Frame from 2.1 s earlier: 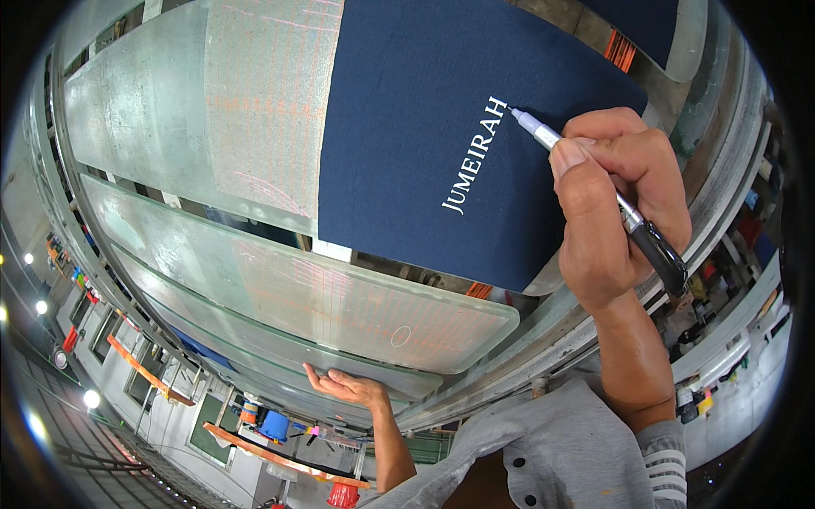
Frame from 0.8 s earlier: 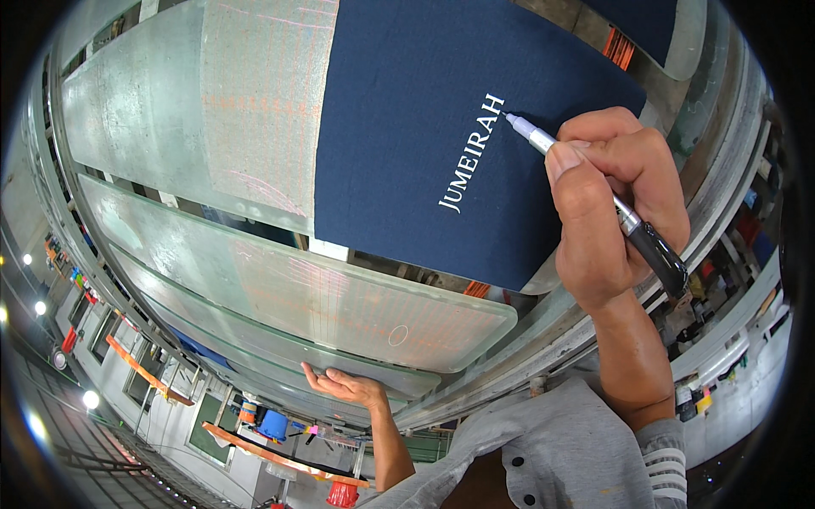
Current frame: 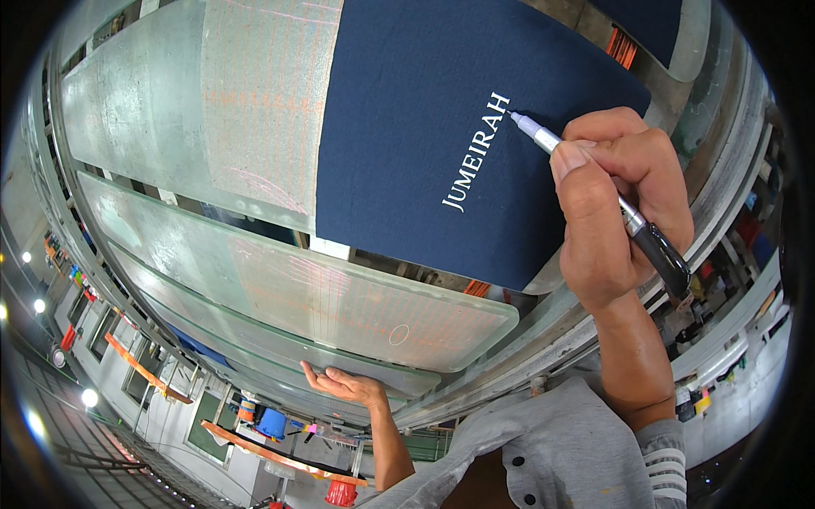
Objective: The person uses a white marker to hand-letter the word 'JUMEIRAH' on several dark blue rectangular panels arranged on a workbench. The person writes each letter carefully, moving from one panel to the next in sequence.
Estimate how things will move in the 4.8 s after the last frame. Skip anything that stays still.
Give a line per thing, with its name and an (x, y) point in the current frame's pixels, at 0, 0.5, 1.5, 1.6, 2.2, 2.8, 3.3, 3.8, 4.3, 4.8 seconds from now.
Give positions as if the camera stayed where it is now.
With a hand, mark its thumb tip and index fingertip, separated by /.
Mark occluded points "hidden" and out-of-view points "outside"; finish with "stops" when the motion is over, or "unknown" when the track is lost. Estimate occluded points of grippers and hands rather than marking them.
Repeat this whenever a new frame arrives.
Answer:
left hand: (327, 372)/(311, 361) (327, 373)/(317, 362) (327, 372)/(310, 362) (327, 373)/(307, 362) (326, 372)/(315, 362) (327, 372)/(307, 362) (327, 373)/(308, 363) (327, 372)/(319, 363) (325, 371)/(322, 362) (333, 369)/(330, 360)

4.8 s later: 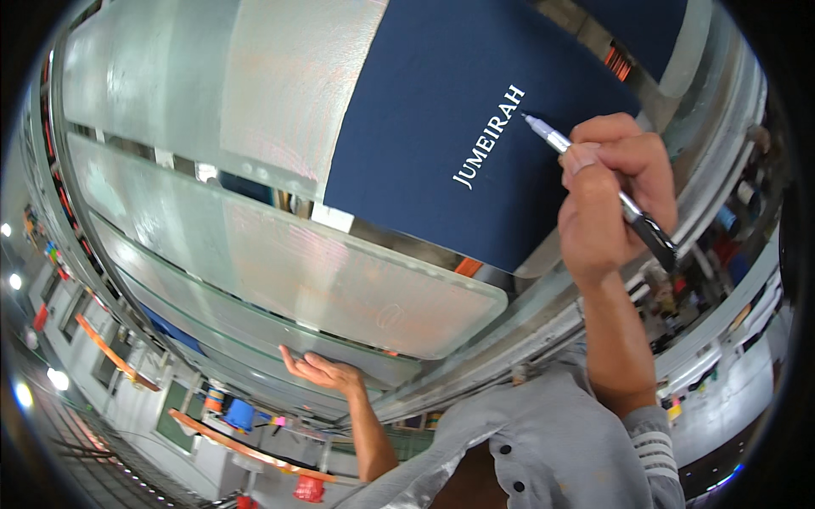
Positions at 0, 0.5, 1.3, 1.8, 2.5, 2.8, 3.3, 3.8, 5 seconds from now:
silver and black marker pen: (604, 186) (690, 293) (774, 206) (772, 186) (661, 28) (571, 60) (575, 65) (572, 74) (571, 76)
left hand: (305, 355)/(301, 347) (283, 348)/(282, 333) (433, 354)/(444, 343) (436, 358)/(449, 349) (432, 373)/(443, 359) (431, 375)/(432, 358) (432, 375)/(420, 358) (431, 377)/(428, 361) (431, 377)/(450, 371)
right hand: (584, 153)/(592, 157) (670, 283)/(676, 276) (771, 202)/(762, 195) (766, 183)/(756, 173) (639, 47)/(609, 14) (532, 90)/(519, 65) (534, 81)/(549, 76) (523, 97)/(538, 94) (519, 102)/(539, 91)

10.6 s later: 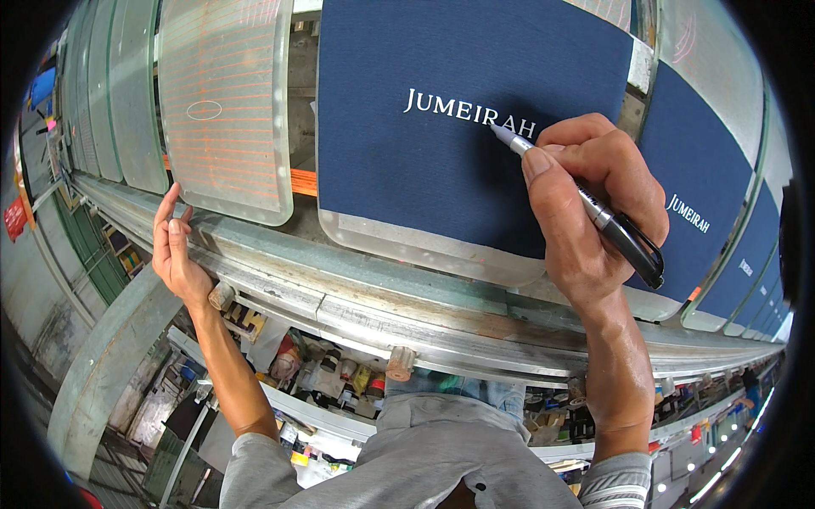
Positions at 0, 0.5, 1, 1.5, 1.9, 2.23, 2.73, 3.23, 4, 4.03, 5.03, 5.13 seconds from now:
silver and black marker pen: (581, 197) (584, 196) (582, 198) (596, 197) (588, 219) (457, 324) (440, 344) (458, 331) (704, 274) (697, 273) (692, 264) (693, 264)
right hand: (541, 158)/(556, 170) (541, 154)/(557, 169) (539, 157)/(554, 172) (559, 160)/(573, 172) (527, 191)/(543, 189) (433, 292)/(466, 294) (420, 286)/(460, 286) (441, 277)/(476, 280) (691, 244)/(701, 250) (683, 243)/(692, 249) (679, 232)/(685, 242) (681, 232)/(686, 241)

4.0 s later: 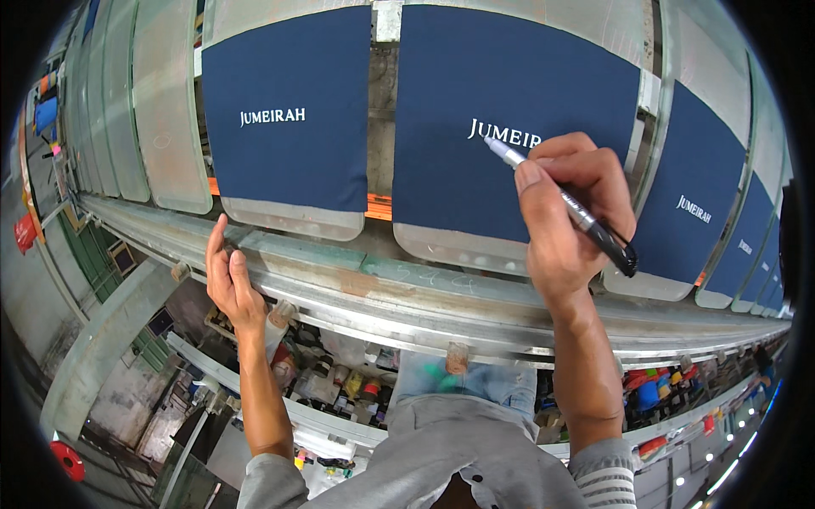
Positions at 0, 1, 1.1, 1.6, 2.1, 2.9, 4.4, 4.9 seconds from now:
silver and black marker pen: (563, 201) (552, 192) (553, 191) (552, 192) (552, 192) (553, 194) (551, 197) (594, 201)
right hand: (525, 169)/(544, 174) (521, 160)/(532, 169) (523, 159)/(533, 167) (523, 159)/(533, 167) (524, 160)/(533, 168) (525, 162)/(534, 169) (523, 167)/(536, 174) (573, 171)/(589, 182)

